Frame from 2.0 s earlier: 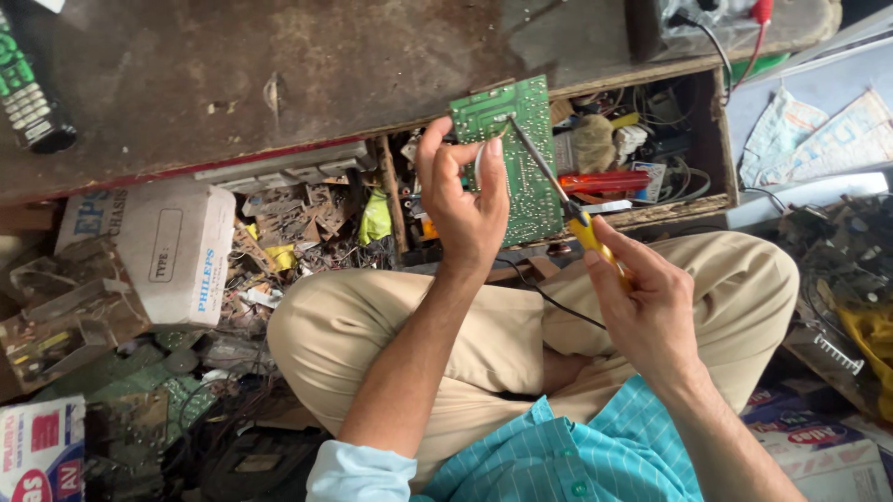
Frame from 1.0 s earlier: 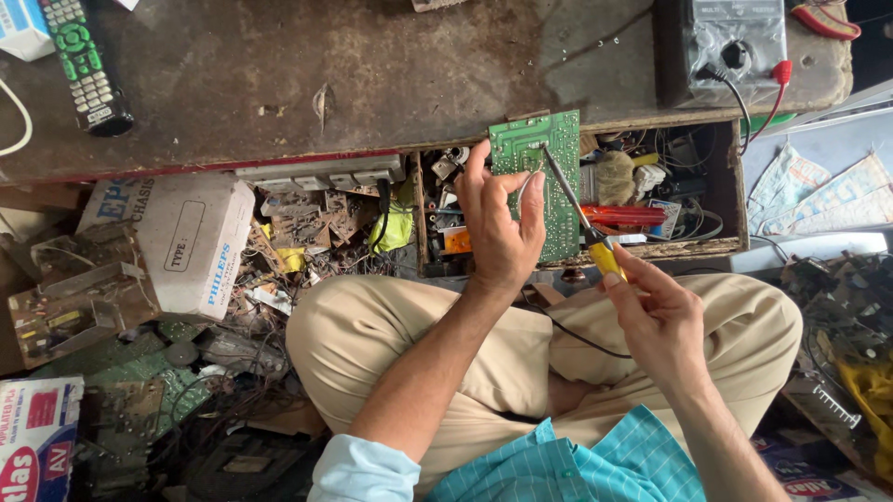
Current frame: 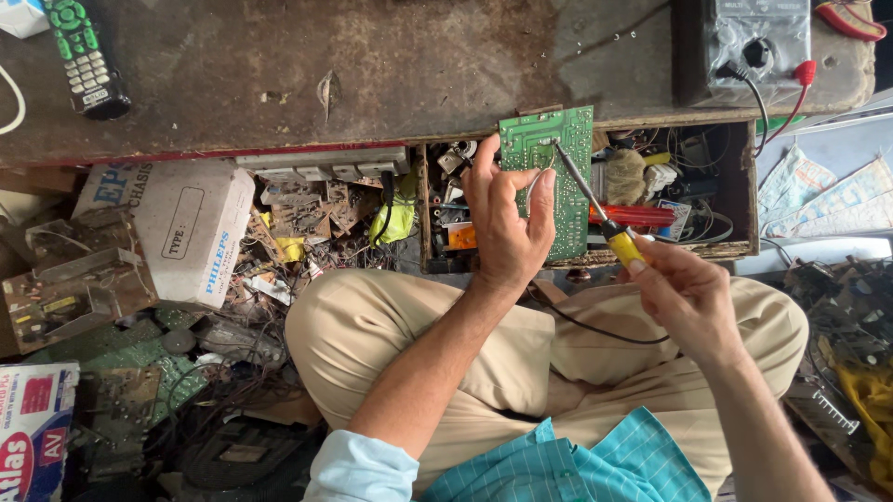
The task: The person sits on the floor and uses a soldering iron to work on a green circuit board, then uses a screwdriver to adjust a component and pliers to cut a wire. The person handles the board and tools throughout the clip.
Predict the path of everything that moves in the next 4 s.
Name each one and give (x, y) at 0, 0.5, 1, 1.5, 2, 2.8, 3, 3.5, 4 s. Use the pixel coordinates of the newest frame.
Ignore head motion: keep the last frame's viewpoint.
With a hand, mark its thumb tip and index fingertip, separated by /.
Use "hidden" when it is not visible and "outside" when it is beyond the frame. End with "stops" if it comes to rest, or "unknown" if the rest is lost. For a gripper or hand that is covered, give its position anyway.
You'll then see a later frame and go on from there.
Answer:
yellow-handled soldering iron: (618, 240) (631, 236) (649, 221) (635, 233) (618, 252) (619, 239) (618, 242) (664, 302) (719, 332)
small white spool of desoldering wick: (532, 194) (530, 201) (532, 200) (531, 202) (529, 201) (526, 197) (526, 195) (510, 210) outside
left hand: (551, 177)/(531, 174) (551, 186)/(532, 183) (551, 186)/(532, 184) (551, 185)/(532, 183) (549, 183)/(531, 185) (546, 178)/(528, 178) (545, 180)/(527, 181) (516, 203)/(501, 200) (26, 347)/(1, 349)
right hand: (639, 266)/(633, 239) (653, 264)/(649, 234) (672, 249)/(667, 213) (654, 261)/(651, 228) (634, 285)/(640, 250) (630, 279)/(633, 241) (632, 280)/(637, 243) (689, 347)/(690, 303) (747, 377)/(747, 332)

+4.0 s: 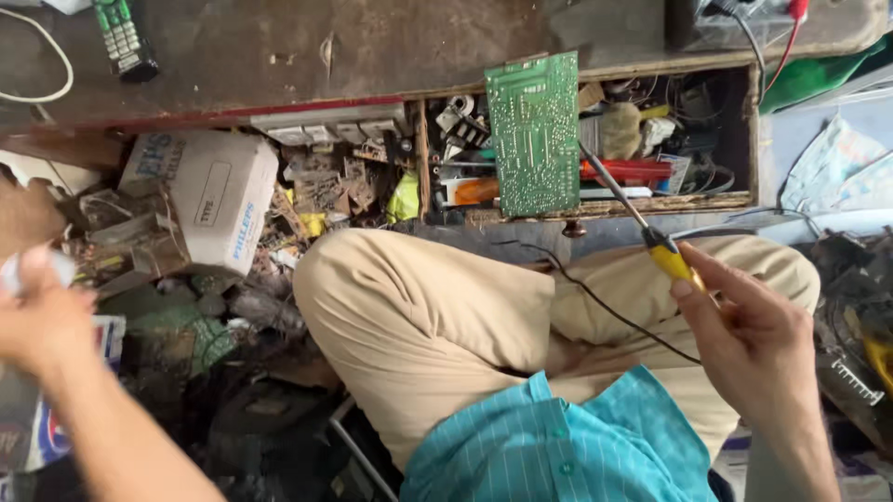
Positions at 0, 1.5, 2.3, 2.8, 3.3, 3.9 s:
yellow-handled soldering iron: (661, 250) (552, 191) (553, 186) (571, 177) (576, 169) (582, 165)
small white spool of desoldering wick: (35, 271) (460, 131) stops
left hand: (61, 260)/(42, 259) (472, 109)/(457, 116) (477, 113)/(462, 120) (476, 113)/(456, 118) stops
right hand: (683, 289)/(689, 250) (562, 219)/(572, 186) (561, 215)/(572, 183) (584, 204)/(589, 174) (593, 194)/(596, 164) (597, 189)/(601, 160)

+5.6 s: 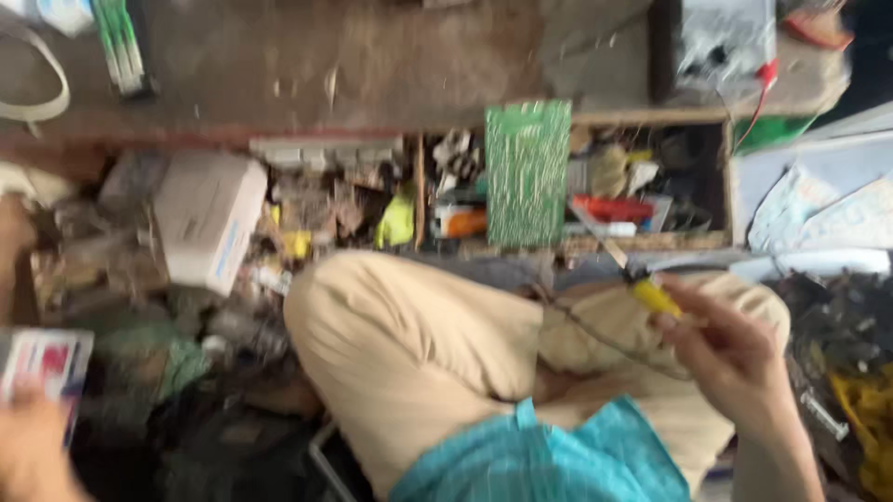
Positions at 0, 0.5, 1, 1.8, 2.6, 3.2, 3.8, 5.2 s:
yellow-handled soldering iron: (643, 287) (644, 251) (581, 235) (557, 223) (549, 221) (553, 215) (556, 220) (564, 207)
left hand: (62, 372)/(41, 375) (475, 153)/(474, 148) (486, 152)/(474, 160) (486, 146)/(472, 153) (489, 147)/(475, 152) (483, 145)/(467, 151) (484, 147)/(470, 150) (488, 150)/(475, 153)
right hand: (666, 328)/(667, 281) (654, 284)/(663, 247) (590, 265)/(599, 231) (564, 248)/(570, 217) (562, 244)/(560, 221) (566, 236)/(562, 213) (566, 244)/(573, 215) (578, 235)/(577, 202)

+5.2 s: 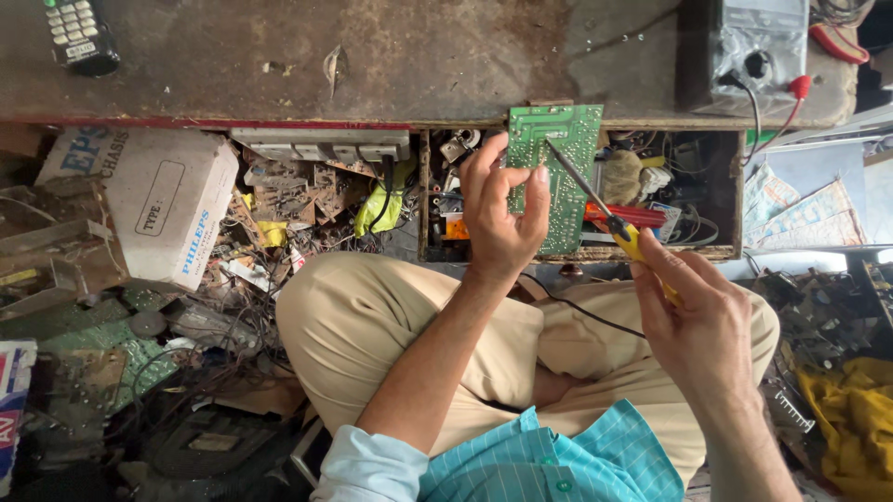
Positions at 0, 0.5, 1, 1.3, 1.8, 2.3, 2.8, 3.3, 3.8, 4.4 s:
yellow-handled soldering iron: (625, 237) (710, 321) (722, 320) (687, 295) (654, 271) (636, 257) (629, 239) (628, 228) (627, 229) (630, 236)
small white spool of desoldering wick: (529, 191) (464, 225) (395, 261) (565, 207) (539, 186) (554, 192) (553, 188) (551, 187) (537, 175) (519, 160)
left hand: (542, 169)/(526, 171) (118, 421)/(113, 424) (387, 260)/(384, 251) (562, 181)/(545, 191) (533, 176)/(528, 174) (550, 171)/(534, 182) (546, 166)/(533, 177) (544, 165)/(530, 175) (545, 164)/(531, 165) (537, 158)/(526, 147)
right hand: (640, 269)/(642, 234) (731, 355)/(740, 312) (738, 360)/(751, 321) (699, 333)/(713, 295) (664, 305)/(678, 269) (646, 287)/(656, 253) (637, 274)/(642, 240) (638, 264)/(642, 231) (638, 262)/(641, 231) (641, 272)/(645, 238)

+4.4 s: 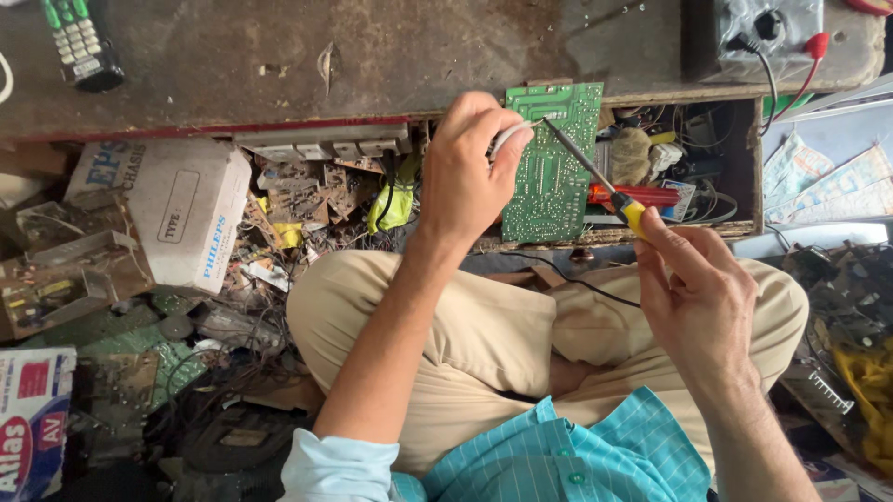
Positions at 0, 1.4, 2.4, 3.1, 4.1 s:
yellow-handled soldering iron: (629, 211) (630, 216) (620, 211) (665, 269) (623, 237)
small white spool of desoldering wick: (509, 138) (518, 151) (517, 144) (509, 160) (538, 164)
left hand: (527, 135)/(516, 125) (534, 148)/(525, 146) (532, 144)/(523, 140) (522, 154)/(515, 148) (530, 143)/(514, 168)
right hand: (643, 248)/(645, 212) (643, 256)/(645, 218) (630, 248)/(632, 213) (682, 308)/(686, 264) (634, 267)/(643, 231)

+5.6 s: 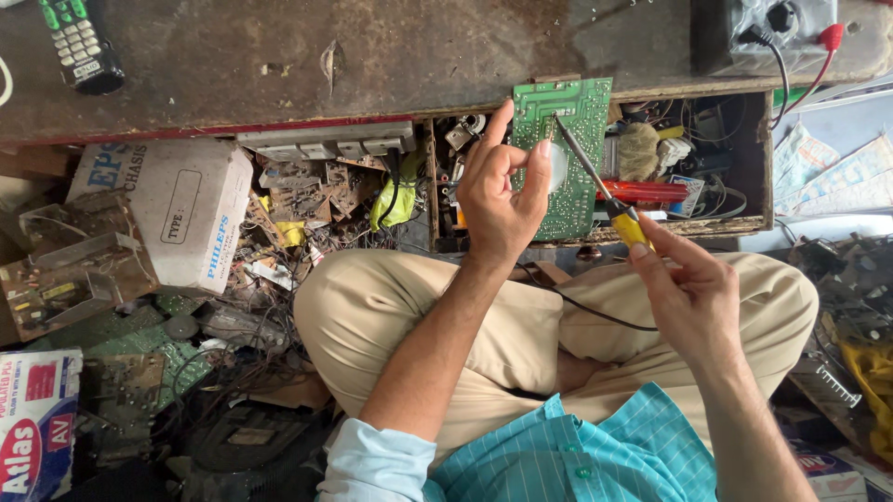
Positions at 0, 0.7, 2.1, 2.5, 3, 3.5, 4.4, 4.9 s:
yellow-handled soldering iron: (624, 223) (624, 219) (664, 245) (645, 222) (632, 213) (633, 218) (626, 224) (625, 222)
small white spool of desoldering wick: (551, 167) (550, 164) (540, 169) (536, 163) (536, 163) (523, 145) (523, 114) (520, 113)
left hand: (544, 146)/(525, 167) (542, 147)/(525, 167) (533, 140)/(515, 163) (530, 134)/(512, 159) (530, 133)/(513, 159) (523, 121)/(508, 121) (541, 109)/(536, 97) (540, 107)/(534, 96)
right hand: (639, 252)/(641, 219) (643, 243)/(636, 216) (695, 274)/(698, 240) (659, 258)/(673, 224) (645, 246)/(657, 215) (643, 251)/(655, 220) (634, 260)/(642, 226) (634, 258)/(638, 222)

